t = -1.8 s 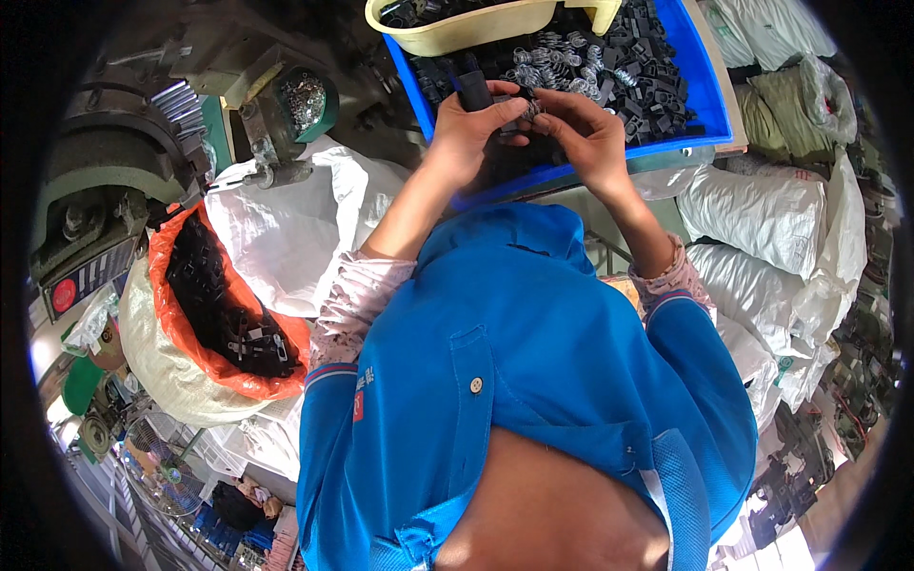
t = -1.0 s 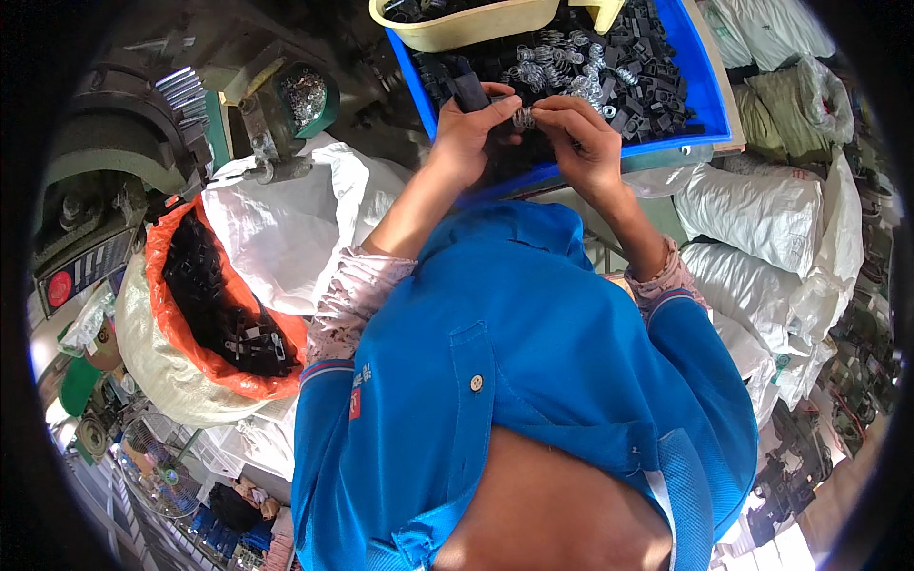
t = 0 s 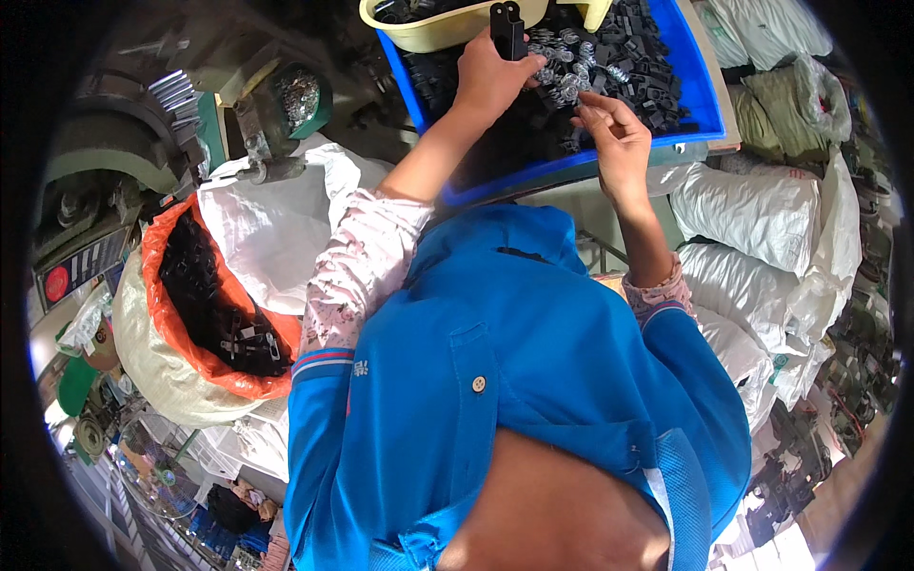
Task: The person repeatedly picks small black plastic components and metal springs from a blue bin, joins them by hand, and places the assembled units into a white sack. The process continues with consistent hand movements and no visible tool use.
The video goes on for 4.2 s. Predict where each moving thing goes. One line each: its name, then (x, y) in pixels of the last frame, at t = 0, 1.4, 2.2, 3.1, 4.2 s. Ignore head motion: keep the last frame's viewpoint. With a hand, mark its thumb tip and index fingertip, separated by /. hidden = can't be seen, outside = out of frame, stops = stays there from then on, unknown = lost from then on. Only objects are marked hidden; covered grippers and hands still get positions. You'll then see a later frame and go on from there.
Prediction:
curved black plastic handle: (507, 34) (340, 161) (338, 157) (402, 188) (393, 146)
small black plastic insert: hidden (372, 149) (378, 128) (387, 131) hidden
metal coil spring: (583, 103) (350, 143) (361, 144) (389, 156) hidden
left hand: (538, 59)/(522, 42) (359, 152)/(338, 144) (359, 155)/(351, 149) (396, 184)/(394, 154) (398, 160)/(383, 177)
right hand: (580, 111)/(579, 97) (392, 151)/(381, 134) (392, 117)/(380, 111) (387, 115)/(383, 110) outside

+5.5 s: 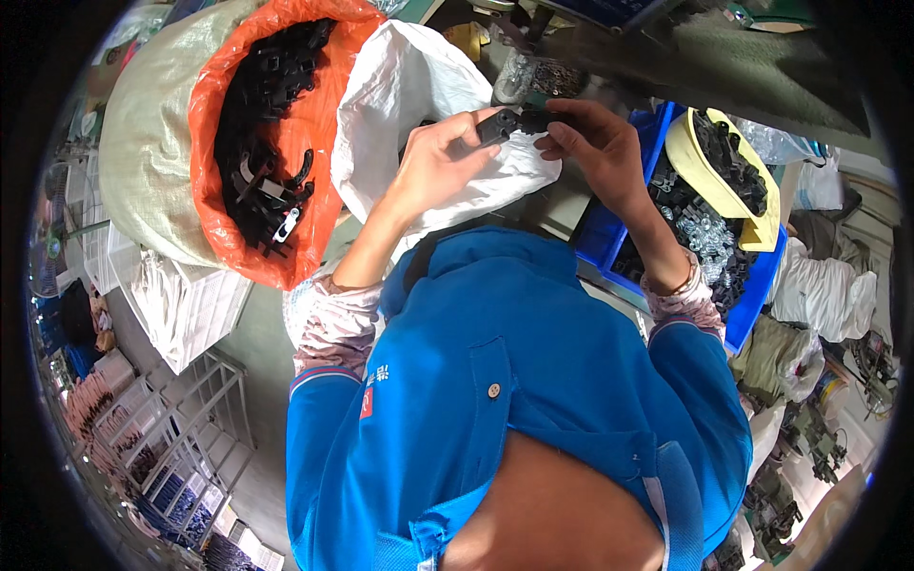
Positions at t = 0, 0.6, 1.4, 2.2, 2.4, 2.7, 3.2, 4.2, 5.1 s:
curved black plastic handle: (483, 134) (494, 110) (489, 88) (485, 99) (416, 143) hidden hidden hidden hidden
black plastic end piece: (540, 121) (541, 106) (541, 86) (514, 89) hidden hidden hidden hidden hidden
curved black plastic handle: hidden hidden hidden (280, 179) (289, 167) (300, 154) (331, 116) (623, 233) (666, 259)
left hand: (493, 149)/(469, 151) (482, 120)/(478, 108) (475, 101)/(476, 81) (455, 118)/(449, 91) (330, 135)/(322, 123) (302, 165)/(296, 154) (298, 137)/(297, 142) (596, 223)/(594, 206) (657, 228)/(657, 218)
right hand: (554, 130)/(545, 108) (531, 120)/(534, 94) (578, 80)/(557, 72) (578, 77)/(579, 64) (585, 67)/(588, 57) (561, 73)/(556, 69) (529, 71)/(522, 69) (662, 239)/(668, 230) (690, 287)/(693, 281)

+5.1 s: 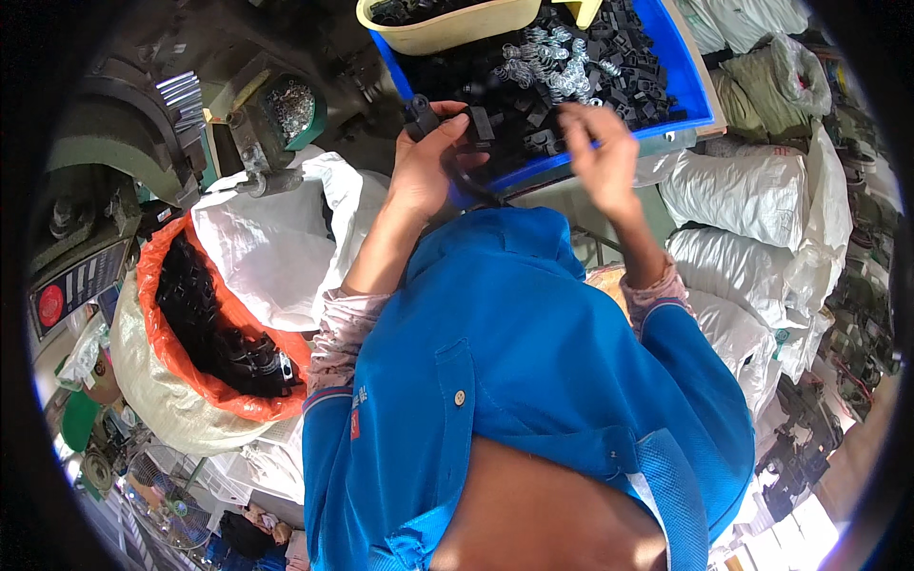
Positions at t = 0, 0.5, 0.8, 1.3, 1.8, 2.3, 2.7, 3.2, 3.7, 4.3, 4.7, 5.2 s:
curved black plastic handle: (446, 154) (479, 135) (482, 120) (452, 127) (428, 135) (386, 161) (349, 189) (326, 210) (326, 210) (366, 231) (372, 232) (379, 212)
small black plastic insert: (481, 123) (499, 117) (511, 121) (490, 134) (483, 97) (428, 133) (391, 146) (389, 152) (391, 139) (401, 102) (393, 128) (396, 141)
metal coil spring: hidden (593, 102) (530, 118) (505, 126) (478, 112) (438, 127) (405, 135) (368, 145) (372, 154) (392, 120) (394, 155) hidden
left hand: (459, 118)/(460, 106) (503, 111)/(505, 100) (520, 123)/(506, 104) (490, 119)/(480, 112) (462, 114)/(451, 109) (452, 141)/(426, 126) (416, 153)/(393, 139) (375, 158)/(358, 153) (368, 162)/(364, 168) (370, 182)/(375, 156) (396, 188)/(400, 156) (406, 167)/(400, 146)
right hand: (567, 120)/(563, 111) (613, 104)/(602, 92) (548, 118)/(529, 106) (514, 132)/(511, 116) (497, 107)/(497, 87) (448, 122)/(436, 113) (413, 139)/(394, 140) (402, 156)/(391, 146) (409, 133)/(394, 125) (411, 82)/(388, 85) (396, 114)/(387, 108) (405, 139)/(396, 137)

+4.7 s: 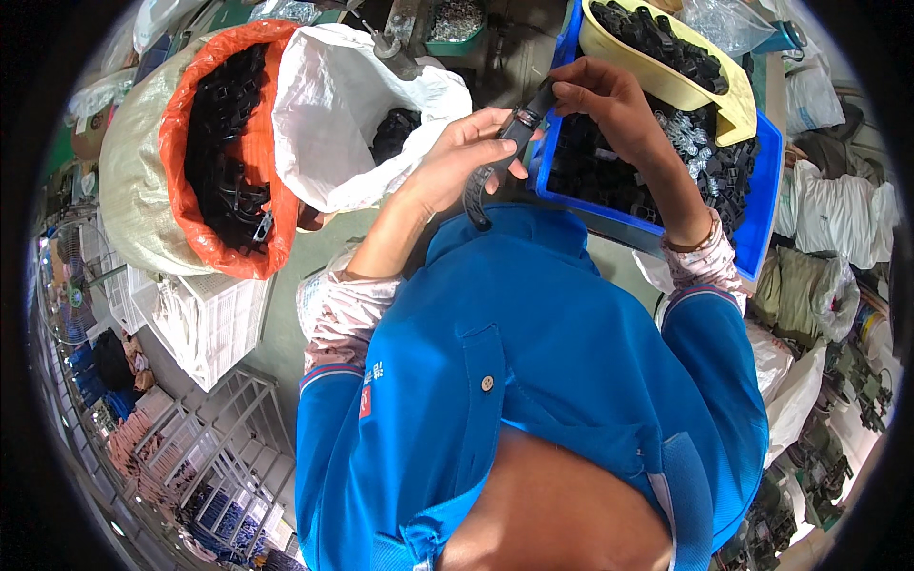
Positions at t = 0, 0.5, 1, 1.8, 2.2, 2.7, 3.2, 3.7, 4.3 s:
curved black plastic handle: (494, 157) (504, 150) (516, 109) (445, 98) (395, 98) (378, 83) (353, 47) (372, 46) (355, 50)
black plastic end piece: hidden hidden hidden (505, 55) (448, 66) (422, 56) (407, 29) (422, 30) (445, 38)
left hand: (512, 143)/(529, 123) (529, 135)/(531, 116) (520, 125)/(503, 130) (458, 113)/(442, 115) (408, 114)/(389, 118) (382, 101)/(372, 91) (358, 59)/(366, 25) (368, 56)/(371, 37) (356, 61)/(355, 50)
right hand: (557, 91)/(548, 80) (545, 114)/(535, 107) (635, 45)/(635, 28) (524, 56)/(510, 39) (457, 72)/(448, 55) (425, 68)/(419, 51) (419, 38)/(411, 16) (421, 38)/(420, 21) (476, 34)/(472, 20)

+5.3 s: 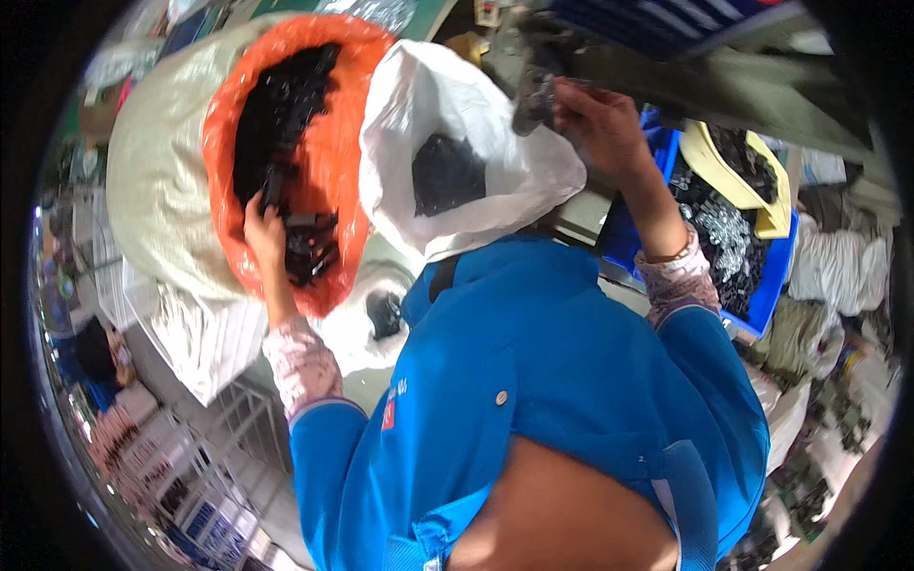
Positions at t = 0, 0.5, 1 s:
curved black plastic handle: (271, 188) (376, 187) (409, 246)
left hand: (268, 206)/(258, 191) (386, 197)/(371, 165) (410, 233)/(409, 225)
right hand: (564, 94)/(553, 88) (530, 88)/(529, 81) (450, 124)/(442, 123)

